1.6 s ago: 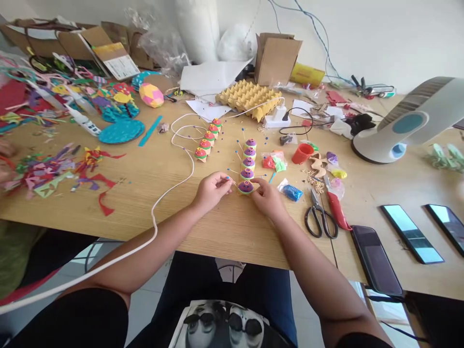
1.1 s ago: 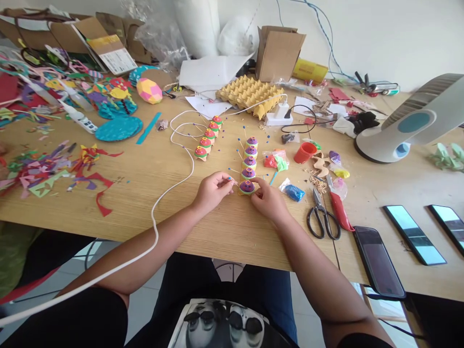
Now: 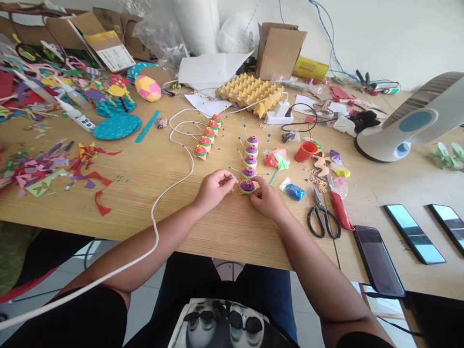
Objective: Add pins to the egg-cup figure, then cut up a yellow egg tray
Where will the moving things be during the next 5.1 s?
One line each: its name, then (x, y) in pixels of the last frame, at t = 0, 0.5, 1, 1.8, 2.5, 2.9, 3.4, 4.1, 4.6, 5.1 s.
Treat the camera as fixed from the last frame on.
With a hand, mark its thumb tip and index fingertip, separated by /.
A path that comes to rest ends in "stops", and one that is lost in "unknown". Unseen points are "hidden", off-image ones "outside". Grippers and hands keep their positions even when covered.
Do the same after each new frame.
left hand: (238, 181)/(234, 181) (239, 179)/(234, 179) (239, 180)/(235, 180) (239, 180)/(235, 180) (238, 181)/(236, 180) (238, 181)/(236, 180) (239, 181)/(235, 180) (236, 181)/(233, 178) (234, 180)/(229, 172) (230, 178)/(223, 170)
right hand: (255, 197)/(248, 182) (254, 196)/(248, 182) (254, 196)/(248, 182) (254, 196)/(249, 182) (254, 197)/(249, 182) (254, 197)/(248, 182) (254, 196)/(248, 182) (255, 196)/(249, 181) (256, 193)/(253, 182) (260, 187)/(262, 177)

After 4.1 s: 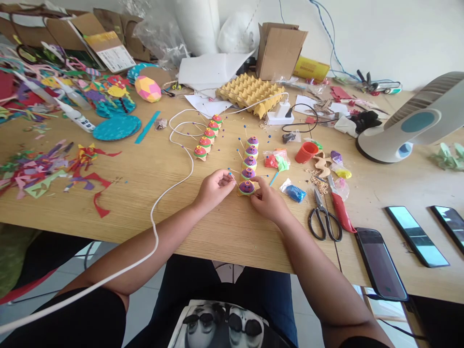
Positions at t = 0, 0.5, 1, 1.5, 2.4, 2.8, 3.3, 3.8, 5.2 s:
toothpick pin with blue ball tip: hidden hidden (260, 184) (245, 193) (244, 192) stops
left hand: (236, 182)/(233, 180) (234, 181)/(228, 173) (230, 179)/(223, 171) (242, 199)/(241, 192) (238, 194)/(239, 194) (238, 195)/(240, 193) (236, 192)/(237, 191) (234, 190)/(236, 188) (237, 191)/(239, 185)
right hand: (255, 198)/(249, 182) (256, 194)/(253, 183) (260, 188)/(262, 178) (243, 196)/(247, 197) (249, 189)/(238, 189) (253, 189)/(246, 194) (255, 188)/(253, 186) (253, 189)/(249, 186) (246, 193)/(241, 194)

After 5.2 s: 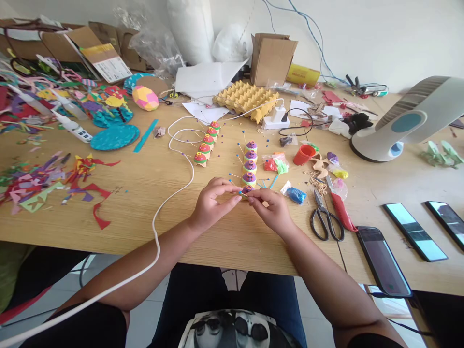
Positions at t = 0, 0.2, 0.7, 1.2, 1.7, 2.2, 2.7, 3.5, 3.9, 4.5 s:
left hand: (240, 196)/(242, 190) (238, 195)/(240, 195) (239, 195)/(241, 194) (242, 199)/(239, 195) (240, 195)/(240, 194) (240, 195)/(240, 197) (229, 188)/(228, 193) (240, 196)/(241, 195) (241, 196)/(241, 194) (235, 190)/(239, 194)

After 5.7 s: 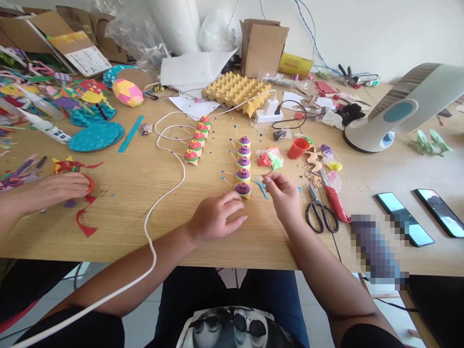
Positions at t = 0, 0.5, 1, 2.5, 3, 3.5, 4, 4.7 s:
toothpick pin with blue ball tip: (263, 181) (261, 188) (256, 188) stops
left hand: (244, 215)/(243, 209) (243, 217)/(241, 202) (243, 215)/(240, 204) (236, 198)/(234, 182) stops
right hand: (263, 177)/(265, 180) (261, 185)/(264, 188) (254, 187)/(258, 189) stops

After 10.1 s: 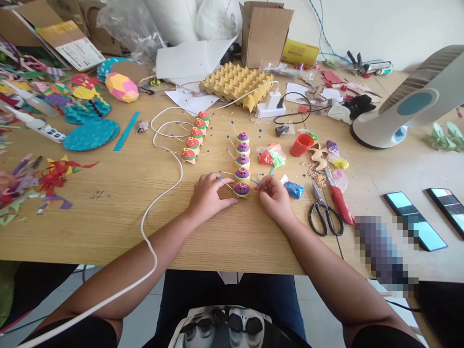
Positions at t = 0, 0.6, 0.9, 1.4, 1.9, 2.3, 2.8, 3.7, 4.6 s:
left hand: (235, 199)/(233, 182) (213, 178)/(209, 169) (223, 185)/(220, 174) (228, 179)/(226, 174) (229, 175)/(228, 174) (230, 172)/(229, 171) stops
right hand: (260, 194)/(260, 187) (278, 179)/(279, 172) (272, 182)/(274, 167) (261, 180)/(260, 173) (256, 177)/(257, 175) (256, 173)/(255, 175) (255, 171)/(255, 174) (254, 171)/(255, 175) (253, 171)/(252, 172)

